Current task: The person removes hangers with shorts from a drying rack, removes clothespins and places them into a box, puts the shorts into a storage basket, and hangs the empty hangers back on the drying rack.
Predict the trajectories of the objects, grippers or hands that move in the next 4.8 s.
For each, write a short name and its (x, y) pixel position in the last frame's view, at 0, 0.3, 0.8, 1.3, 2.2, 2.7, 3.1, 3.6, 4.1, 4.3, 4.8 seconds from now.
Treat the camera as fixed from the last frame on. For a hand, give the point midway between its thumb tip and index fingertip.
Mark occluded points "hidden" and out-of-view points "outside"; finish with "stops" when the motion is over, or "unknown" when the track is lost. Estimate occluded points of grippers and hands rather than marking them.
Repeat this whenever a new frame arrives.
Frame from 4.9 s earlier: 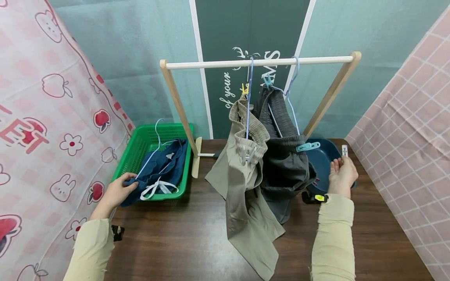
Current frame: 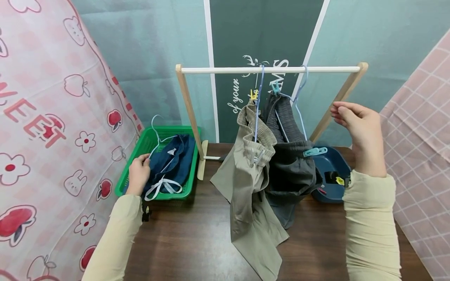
navy shorts with white drawstring: (171, 165) (169, 159) (165, 155) (158, 154) (164, 161) (160, 159) (161, 162) (157, 169) (160, 171) (160, 170) (165, 168)
light blue wire hanger: (160, 147) (154, 142) (142, 139) (133, 140) (143, 146) (131, 149) (130, 152) (146, 156) (155, 160) (152, 159) (147, 159)
left hand: (149, 156) (144, 153) (131, 154) (119, 156) (127, 160) (116, 162) (113, 164) (131, 165) (144, 163) (140, 162) (131, 164)
right hand: (343, 103) (313, 102) (240, 120) (197, 150) (205, 152) (208, 151) (208, 149) (194, 150) (192, 158) (196, 154) (206, 147)

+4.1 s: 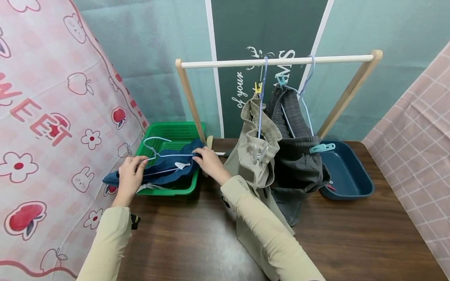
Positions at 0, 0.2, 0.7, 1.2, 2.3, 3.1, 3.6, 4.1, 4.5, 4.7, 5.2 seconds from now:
navy shorts with white drawstring: (163, 168) (160, 165) (163, 163) (160, 163) (163, 164) (145, 170) (158, 170) stops
light blue wire hanger: (158, 157) (156, 156) (150, 156) (153, 155) (149, 150) (140, 145) (152, 144) (163, 145) (168, 144) (168, 140) (173, 135)
left hand: (148, 161) (143, 159) (135, 161) (136, 161) (133, 162) (121, 158) (132, 155) (145, 152) (151, 148) (153, 146) (159, 142)
right hand: (195, 155) (199, 150) (210, 143) (216, 141) (215, 147) (191, 166) (194, 169) (198, 169) (202, 166) (203, 162) (215, 147)

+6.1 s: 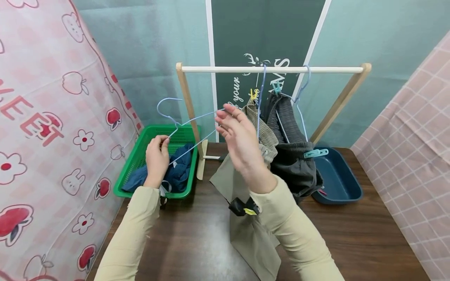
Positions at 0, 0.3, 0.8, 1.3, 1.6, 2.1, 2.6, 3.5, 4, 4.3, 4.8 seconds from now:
light blue wire hanger: (183, 131) (191, 128) (197, 127) (199, 126) (202, 128) (199, 129) (202, 124) (198, 107) (197, 110) stops
left hand: (171, 139) (177, 137) (184, 136) (188, 135) (194, 138) (197, 140) (198, 134) (194, 117) (192, 120) stops
right hand: (227, 110) (266, 88) (346, 59) (370, 74) (367, 83) (351, 84) stops

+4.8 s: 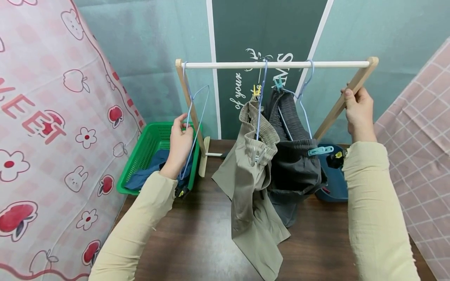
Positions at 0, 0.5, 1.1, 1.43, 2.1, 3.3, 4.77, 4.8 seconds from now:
periwinkle wire hanger: (260, 106) (260, 106) (260, 106) (260, 106) (260, 106) (259, 107) (242, 98) (241, 98)
translucent gray clothespin: (256, 158) (256, 158) (256, 158) (256, 158) (256, 158) (257, 160) (221, 159) (220, 160)
left hand: (191, 119) (192, 118) (224, 113) (248, 123) (263, 126) (266, 129) (242, 122) (241, 121)

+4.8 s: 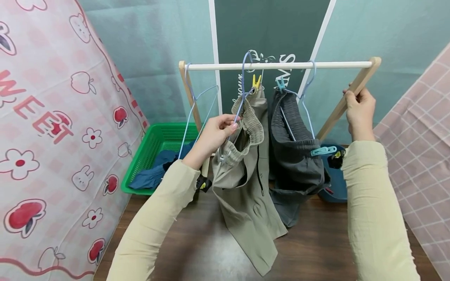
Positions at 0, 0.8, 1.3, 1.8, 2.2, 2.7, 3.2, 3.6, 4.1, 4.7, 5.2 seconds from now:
khaki shorts: (246, 181) (238, 180) (234, 181) (228, 183) (222, 184) (218, 189) (211, 185) (203, 176) (191, 167) (171, 164) (163, 169)
periwinkle wire hanger: (243, 98) (224, 116) (216, 129) (200, 135) (191, 139) (181, 148) (160, 148) (140, 149) (119, 150) (81, 157) (66, 168)
yellow clothespin: (257, 82) (244, 93) (243, 101) (236, 106) (227, 107) (217, 119) (200, 111) (185, 102) (158, 96) (112, 94) (94, 107)
translucent gray clothespin: (222, 158) (203, 168) hidden hidden hidden hidden hidden hidden (129, 200) (109, 204) (99, 215)
left hand: (243, 121) (221, 134) (208, 147) (192, 153) (182, 157) (177, 164) (158, 164) (141, 164) (120, 167) (90, 176) (77, 186)

